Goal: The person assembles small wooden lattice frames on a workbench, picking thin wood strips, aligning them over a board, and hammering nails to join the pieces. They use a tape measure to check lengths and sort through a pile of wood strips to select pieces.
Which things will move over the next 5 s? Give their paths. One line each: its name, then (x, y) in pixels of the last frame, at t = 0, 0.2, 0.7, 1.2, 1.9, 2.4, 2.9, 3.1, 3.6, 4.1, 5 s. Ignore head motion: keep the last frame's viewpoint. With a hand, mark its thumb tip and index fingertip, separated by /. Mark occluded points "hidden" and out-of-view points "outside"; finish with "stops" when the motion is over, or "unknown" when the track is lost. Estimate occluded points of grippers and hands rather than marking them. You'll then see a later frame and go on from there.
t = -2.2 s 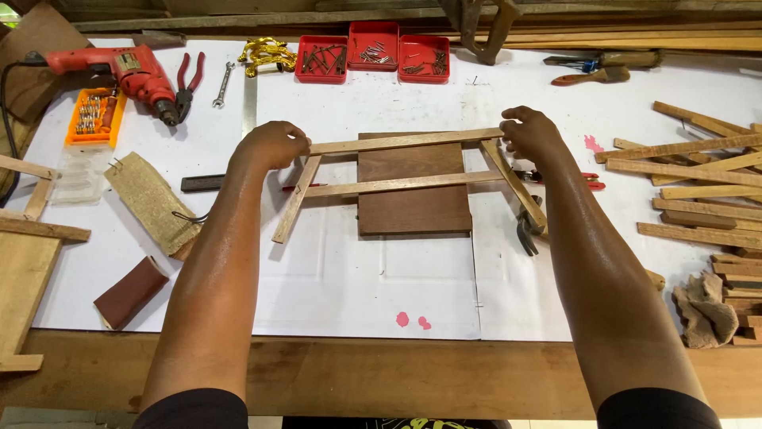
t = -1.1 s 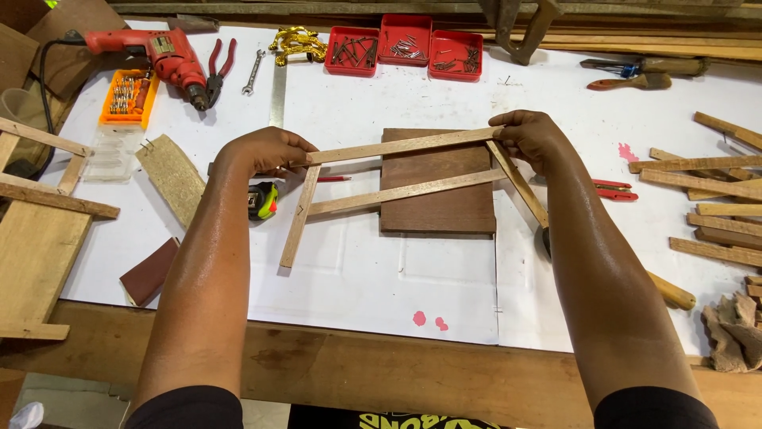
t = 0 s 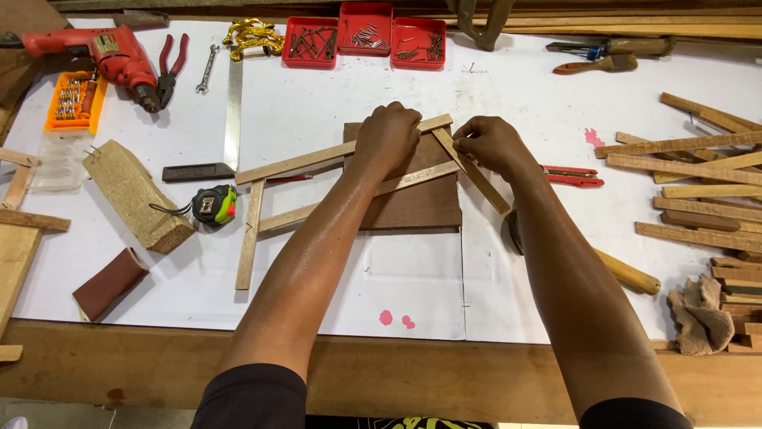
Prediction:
partly assembled wooden frame: (371, 194) (372, 193) (373, 193) (373, 193) (371, 191) (371, 192) (373, 190) (373, 190) (330, 195) stops
left hand: (419, 132)/(417, 122) (420, 136)/(418, 124) (424, 143)/(417, 128) (412, 133)/(406, 115) (421, 138)/(417, 127) (421, 141)/(415, 123) (421, 142)/(418, 127) (421, 144)/(417, 128) (461, 139)/(461, 117) (632, 195)/(641, 173) (690, 189)/(681, 174)
right hand: (455, 144)/(458, 141) (452, 145)/(454, 143) (451, 146)/(453, 143) (448, 152)/(454, 140) (443, 144)/(448, 138) (458, 128)/(454, 130) (447, 143)/(447, 137) (448, 143)/(449, 137) (474, 142)/(480, 131) (652, 195)/(663, 183) (716, 183)/(723, 167)

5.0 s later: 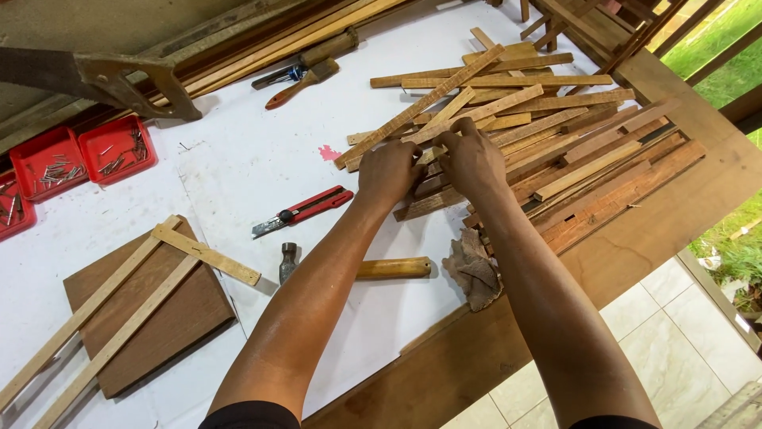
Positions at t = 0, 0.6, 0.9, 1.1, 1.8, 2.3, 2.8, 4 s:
thin reddish-brown wood strip: (458, 120) (447, 125) (446, 131) (447, 132) (447, 132) (447, 132) (447, 132) (452, 123)
yellowish wood strip: (524, 130) (524, 130) (524, 130) (473, 136) (470, 134) (448, 146) (493, 147) (496, 117)
left hand: (426, 171)/(415, 160) (412, 146)/(414, 153) (410, 136)/(416, 142) (413, 141)/(416, 137) (411, 152)/(407, 134) (415, 176)/(415, 172) (405, 172)/(405, 169) (428, 172)/(423, 171)
right hand: (438, 158)/(438, 142) (443, 147)/(440, 127) (443, 142)/(440, 136) (446, 141)/(444, 130) (446, 146)/(442, 127) (440, 175)/(438, 164) (440, 182)/(439, 158) (460, 151)/(458, 146)

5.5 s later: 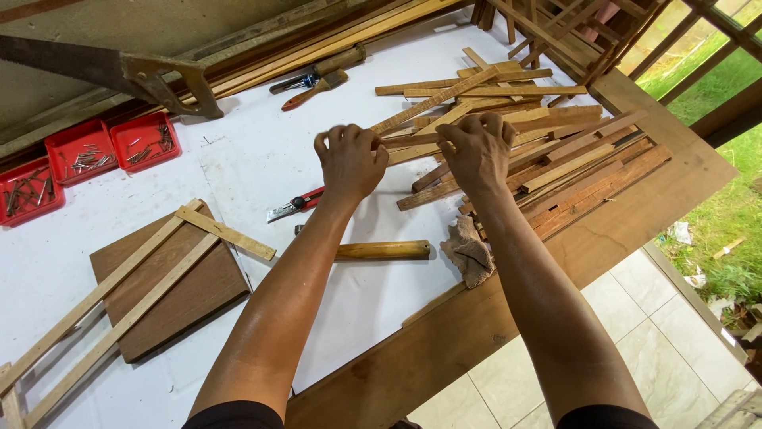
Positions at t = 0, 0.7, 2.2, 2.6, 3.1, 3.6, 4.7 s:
thin reddish-brown wood strip: (429, 138) (296, 169) outside outside outside outside outside
left hand: (383, 153)/(377, 154) (252, 184)/(246, 172) outside outside outside outside outside
right hand: (439, 144)/(440, 131) (313, 175)/(310, 155) outside outside outside outside outside

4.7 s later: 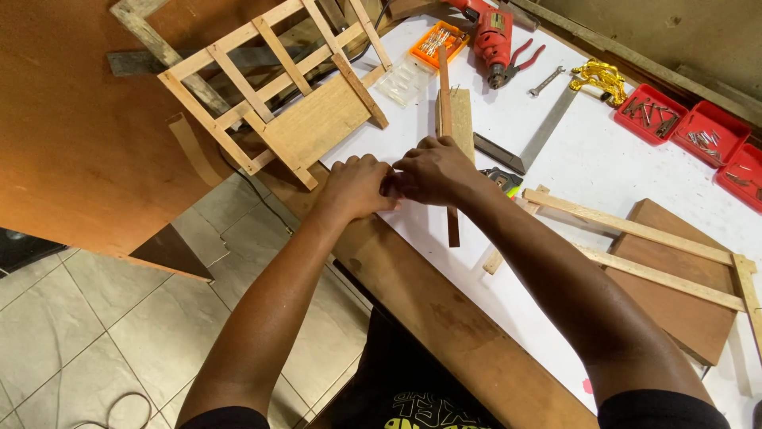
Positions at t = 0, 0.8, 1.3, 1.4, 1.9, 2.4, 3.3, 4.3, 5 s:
folded maroon sandpaper: (391, 186) (434, 150) (432, 128) (430, 118) (426, 113) (434, 150) (435, 134) (438, 91) (442, 154)
left hand: (398, 209)/(384, 176) (449, 164)/(432, 111) (444, 175)/(409, 120) (444, 175)/(409, 125) (445, 180)/(420, 142) (432, 171)/(409, 114) (450, 182)/(412, 111) (443, 127)/(435, 95) (444, 194)/(438, 156)
right hand: (394, 191)/(395, 175) (452, 155)/(436, 145) (452, 136)/(438, 127) (451, 123)/(435, 116) (447, 119)/(432, 117) (449, 170)/(443, 155) (455, 140)/(439, 138) (452, 106)/(441, 102) (463, 169)/(447, 162)

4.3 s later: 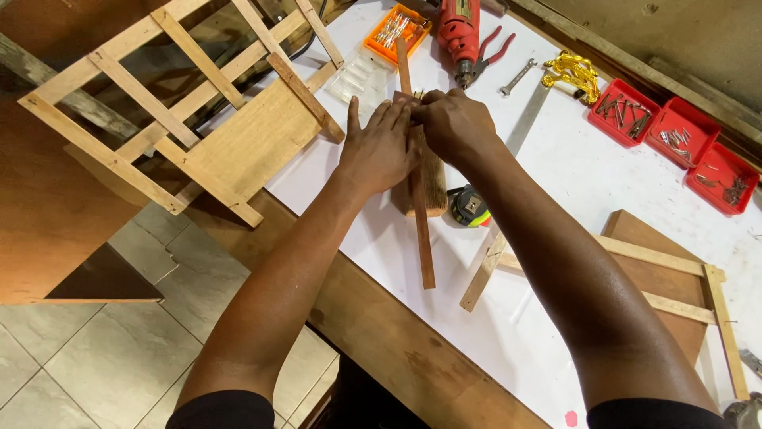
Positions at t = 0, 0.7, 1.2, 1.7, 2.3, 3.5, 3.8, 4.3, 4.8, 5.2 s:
thin reddish-brown wood strip: (416, 167) (413, 166) (420, 164) (414, 162) (414, 162) (407, 158) (410, 155) stops
folded maroon sandpaper: (407, 101) (417, 182) (412, 108) (414, 143) (416, 159) (412, 184) (409, 133) (410, 107) (411, 182) (411, 140)
left hand: (415, 146)/(404, 107) (420, 229)/(412, 183) (418, 147)/(408, 112) (418, 181)/(411, 145) (426, 204)/(411, 163) (416, 228)/(407, 186) (422, 165)/(406, 137) (417, 148)/(407, 113) (417, 229)/(408, 185) (421, 174)/(408, 144)
right hand: (424, 122)/(412, 116) (441, 200)/(422, 190) (435, 125)/(416, 118) (433, 166)/(420, 153) (433, 179)/(423, 169) (434, 203)/(419, 196) (431, 152)/(415, 142) (425, 130)/(417, 120) (434, 198)/(414, 196) (426, 166)/(418, 153)

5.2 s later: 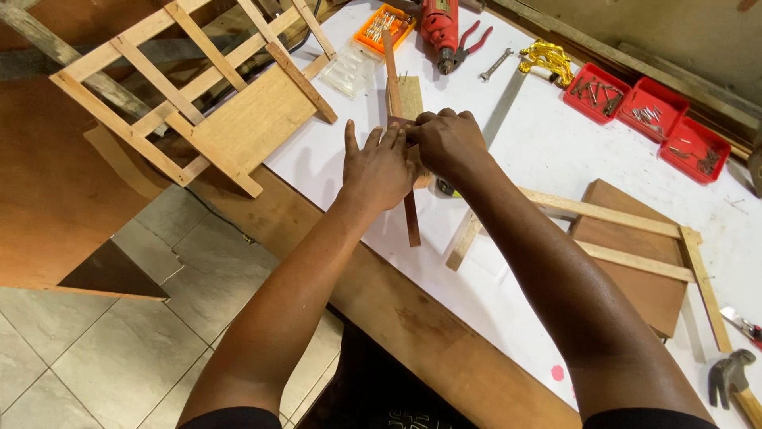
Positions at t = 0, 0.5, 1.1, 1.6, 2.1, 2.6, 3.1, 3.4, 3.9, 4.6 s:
folded maroon sandpaper: (401, 125) (398, 87) (400, 157) (396, 95) (401, 127) (398, 148) (392, 82) (396, 112) (399, 154) (391, 82)
left hand: (411, 157)/(398, 130) (406, 124)/(395, 91) (407, 198)/(396, 160) (406, 128)/(395, 99) (406, 167)/(398, 133) (406, 186)/(395, 150) (400, 109)/(390, 86) (400, 147)/(392, 116) (405, 194)/(395, 160) (399, 113)/(389, 87)
right hand: (416, 149)/(408, 138) (417, 108)/(404, 99) (425, 173)/(408, 168) (418, 116)/(406, 107) (416, 153)/(407, 138) (419, 169)/(405, 163) (410, 104)/(408, 99) (406, 136)/(404, 127) (417, 173)/(406, 167) (406, 108)/(399, 95)

